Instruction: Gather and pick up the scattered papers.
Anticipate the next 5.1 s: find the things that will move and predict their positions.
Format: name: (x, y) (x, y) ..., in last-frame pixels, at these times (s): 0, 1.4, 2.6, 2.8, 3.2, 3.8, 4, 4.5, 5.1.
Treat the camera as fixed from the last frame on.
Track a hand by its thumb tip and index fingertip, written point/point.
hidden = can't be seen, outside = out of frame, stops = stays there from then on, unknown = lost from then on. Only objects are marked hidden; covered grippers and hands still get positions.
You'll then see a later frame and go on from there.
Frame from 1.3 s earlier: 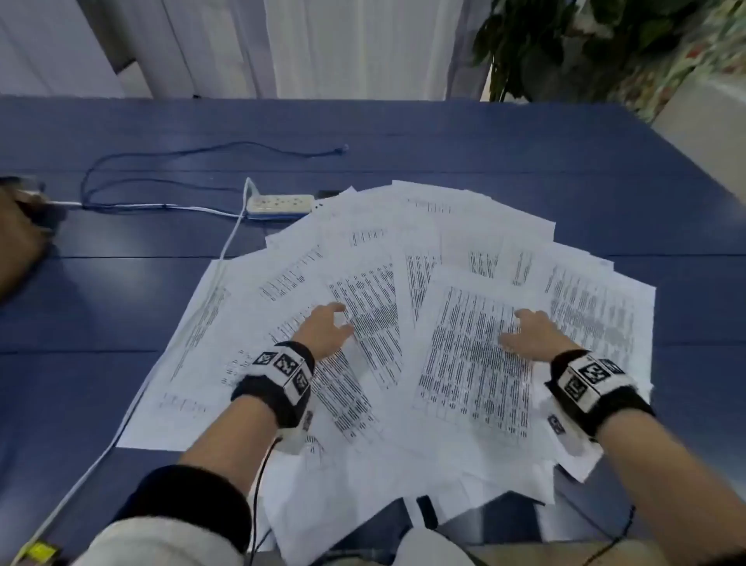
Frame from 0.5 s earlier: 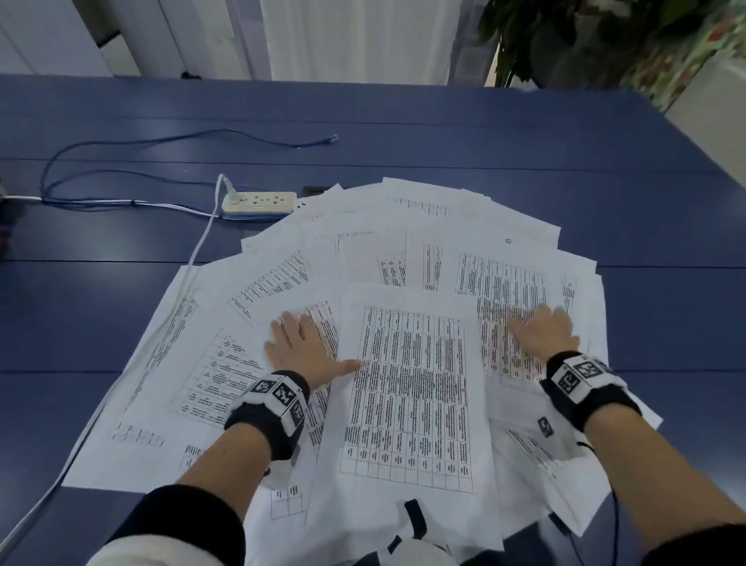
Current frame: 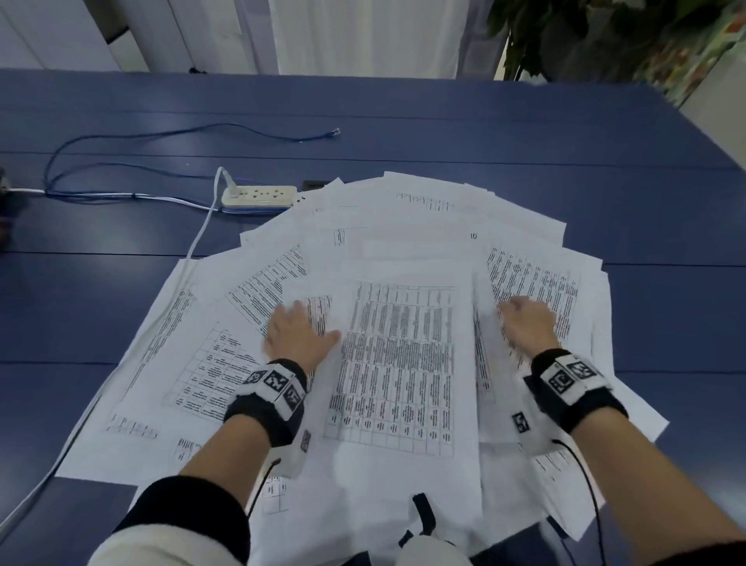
stack of printed papers: (396, 368) (381, 349) (386, 344) (386, 343) (404, 347) (405, 312) (415, 182) (406, 221) (404, 221)
left hand: (338, 329)/(293, 301) (340, 332)/(327, 306) (344, 313)/(330, 297) (336, 316)/(325, 299) (365, 324)/(334, 293) (354, 298)/(342, 271) (336, 215)/(329, 191) (349, 186)/(304, 147) (346, 242)/(339, 230)
right hand: (499, 303)/(506, 303) (432, 329)/(447, 301) (452, 315)/(458, 287) (484, 302)/(503, 295) (446, 315)/(467, 299) (451, 289)/(455, 271) (478, 205)/(486, 180) (452, 208)/(464, 180) (435, 243)/(445, 224)

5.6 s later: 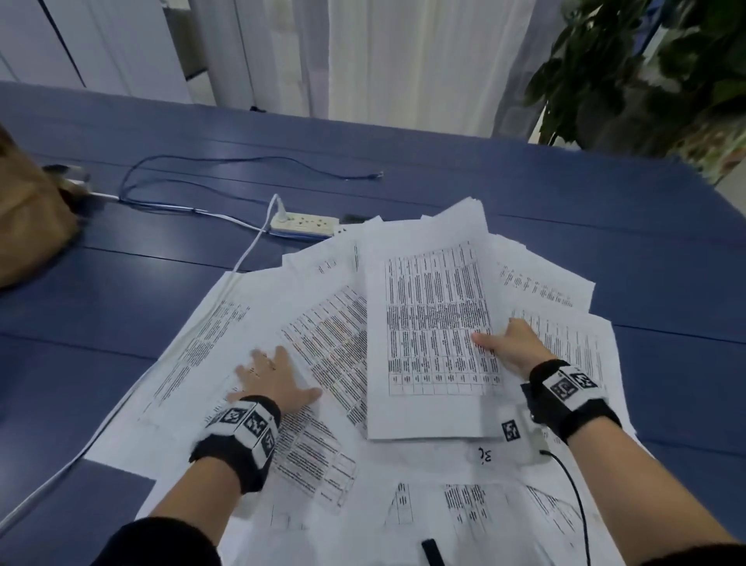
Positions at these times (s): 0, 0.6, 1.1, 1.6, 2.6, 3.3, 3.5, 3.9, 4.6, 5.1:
stack of printed papers: (436, 323) (418, 347) (398, 358) (396, 366) (372, 369) (360, 365) (365, 366) (352, 333) (393, 339) (392, 355)
left hand: (322, 386)/(280, 345) (313, 336)/(285, 302) (306, 347)/(278, 333) (310, 340)/(298, 325) (330, 349)/(317, 333) (322, 339)/(300, 319) (330, 347)/(314, 344) (317, 333)/(308, 334) (365, 330)/(350, 332) (375, 332)/(341, 336)
right hand: (468, 335)/(476, 336) (453, 350)/(470, 341) (438, 355)/(448, 344) (443, 359)/(449, 350) (454, 366)/(471, 338) (504, 355)/(554, 353) (524, 343)/(557, 355) (541, 361)/(557, 360) (482, 352)/(489, 344) (463, 349)/(455, 341)

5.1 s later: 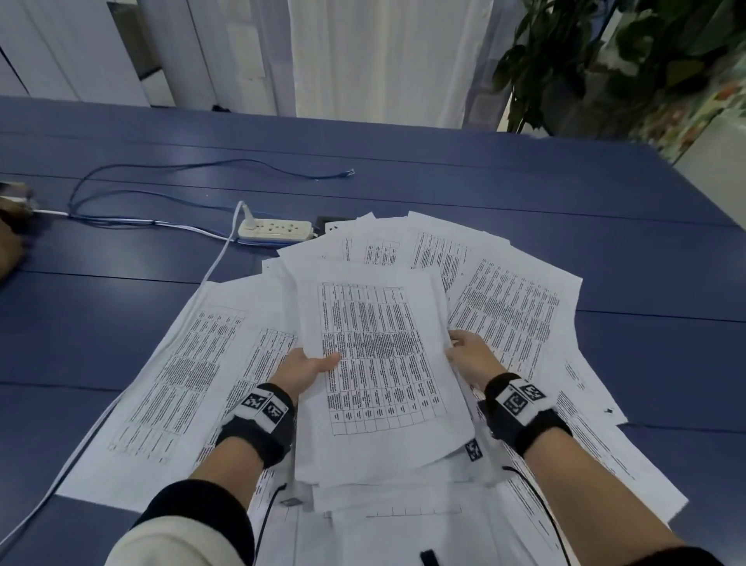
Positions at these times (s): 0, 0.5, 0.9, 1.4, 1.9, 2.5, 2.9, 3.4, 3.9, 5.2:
stack of printed papers: (375, 362) (369, 354) (358, 339) (360, 338) (369, 356) (379, 362) (397, 349) (420, 342) (383, 353) (388, 344)
left hand: (354, 341)/(321, 346) (333, 351)/(325, 346) (328, 338)/(317, 334) (327, 333)/(316, 329) (328, 348)/(291, 310) (308, 333)/(304, 334) (333, 333)/(329, 330) (320, 388)/(313, 352) (346, 363)/(318, 347) (352, 353)/(325, 321)
right hand: (446, 349)/(438, 340) (496, 331)/(538, 343) (456, 333)/(490, 311) (458, 340)/(443, 320) (429, 363)/(431, 352) (442, 378)/(439, 351) (455, 366)/(459, 345) (479, 360)/(486, 344) (434, 361)/(445, 353) (443, 361)/(447, 341)

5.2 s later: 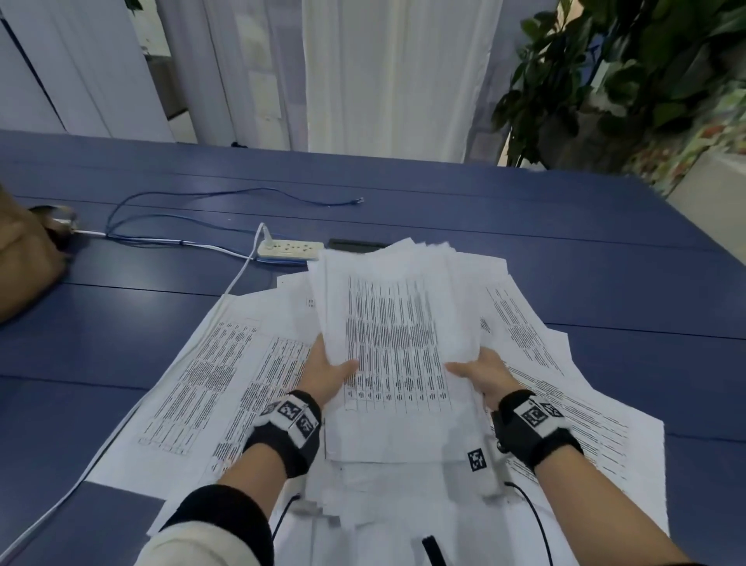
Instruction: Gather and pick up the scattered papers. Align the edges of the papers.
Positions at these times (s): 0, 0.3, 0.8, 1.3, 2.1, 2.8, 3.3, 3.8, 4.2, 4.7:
stack of printed papers: (394, 350) (404, 195) (400, 250) (392, 274) (374, 257) (373, 256) (372, 246) (361, 267) (372, 281) (373, 261)
left hand: (361, 356)/(336, 329) (344, 256)/(325, 229) (344, 258)/(326, 235) (350, 273)/(340, 244) (324, 196)/(277, 168) (294, 162)/(295, 153) (322, 226)/(307, 215) (326, 222)/(309, 205) (331, 271)/(318, 260) (329, 298)/(320, 289)
right hand: (444, 366)/(449, 349) (470, 261)/(476, 245) (452, 273)/(460, 250) (455, 273)/(454, 241) (427, 261)/(441, 236) (426, 222)/(452, 196) (434, 214)/(455, 192) (443, 161)/(442, 155) (419, 277)/(426, 265) (400, 292)/(422, 283)

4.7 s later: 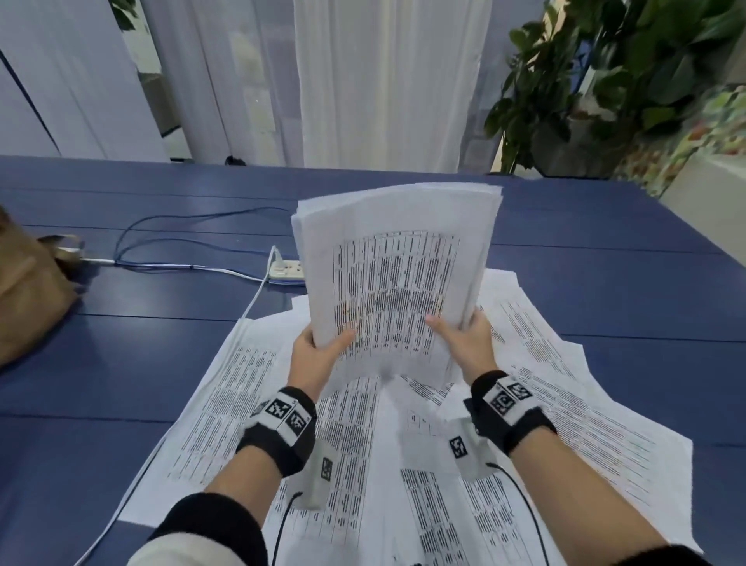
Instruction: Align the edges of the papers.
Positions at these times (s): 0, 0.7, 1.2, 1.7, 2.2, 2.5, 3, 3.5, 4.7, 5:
stack of printed papers: (394, 286) (391, 317) (372, 430) (389, 413) (373, 406) (370, 397) (370, 391) (387, 380) (370, 420) (382, 420)
left hand: (354, 325)/(343, 316) (351, 329)/(348, 326) (338, 426)/(321, 430) (349, 409)/(314, 417) (329, 408)/(299, 421) (336, 391)/(311, 409) (337, 386)/(303, 405) (354, 371)/(314, 393) (335, 409)/(302, 409) (347, 423)/(318, 412)
right hand: (422, 316)/(441, 304) (451, 324)/(456, 307) (527, 429)/(541, 386) (492, 386)/(543, 364) (495, 341)/(505, 333) (443, 328)/(468, 310) (453, 327)/(476, 326) (433, 339)/(455, 329) (473, 376)/(477, 379) (466, 389)/(462, 396)

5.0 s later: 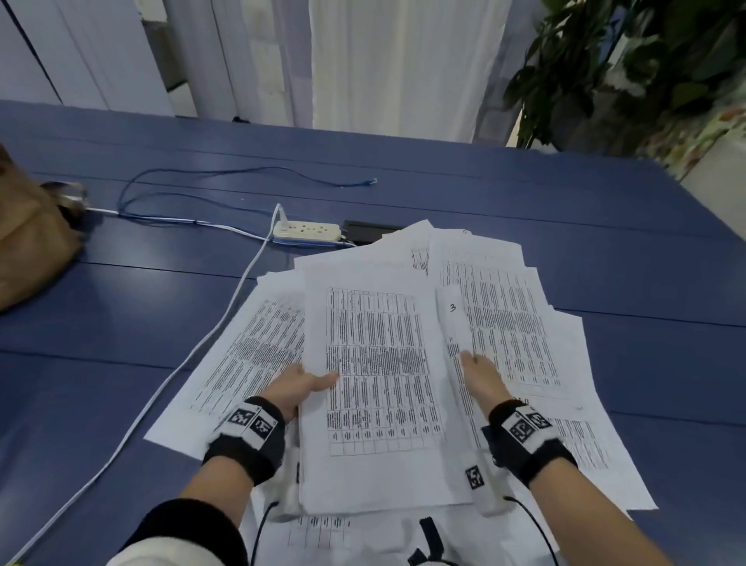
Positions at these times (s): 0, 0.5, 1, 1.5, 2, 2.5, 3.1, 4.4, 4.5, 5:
stack of printed papers: (379, 379) (397, 381) (442, 182) (421, 262) (416, 263) (424, 276) (422, 249) (384, 335) (382, 360) (397, 352)
loose printed sheet: (247, 362) (247, 362) (247, 362) (247, 362) (247, 362) (247, 362) (247, 362) (247, 362) (247, 362) (272, 363)
left hand: (344, 378)/(317, 369) (358, 375)/(348, 371) (360, 235)/(337, 202) (372, 246)/(334, 202) (372, 260)/(349, 237) (346, 160)/(345, 151) (363, 240)/(351, 226) (326, 337)/(330, 327) (295, 352)/(299, 339) (256, 355)/(238, 354)
right hand: (464, 354)/(459, 361) (441, 383)/(464, 375) (506, 237)/(519, 224) (476, 270)/(483, 238) (450, 281)/(464, 249) (481, 226)/(516, 191) (466, 256)/(480, 243) (425, 353)/(432, 345) (422, 369)/(434, 361) (445, 370)/(442, 361)

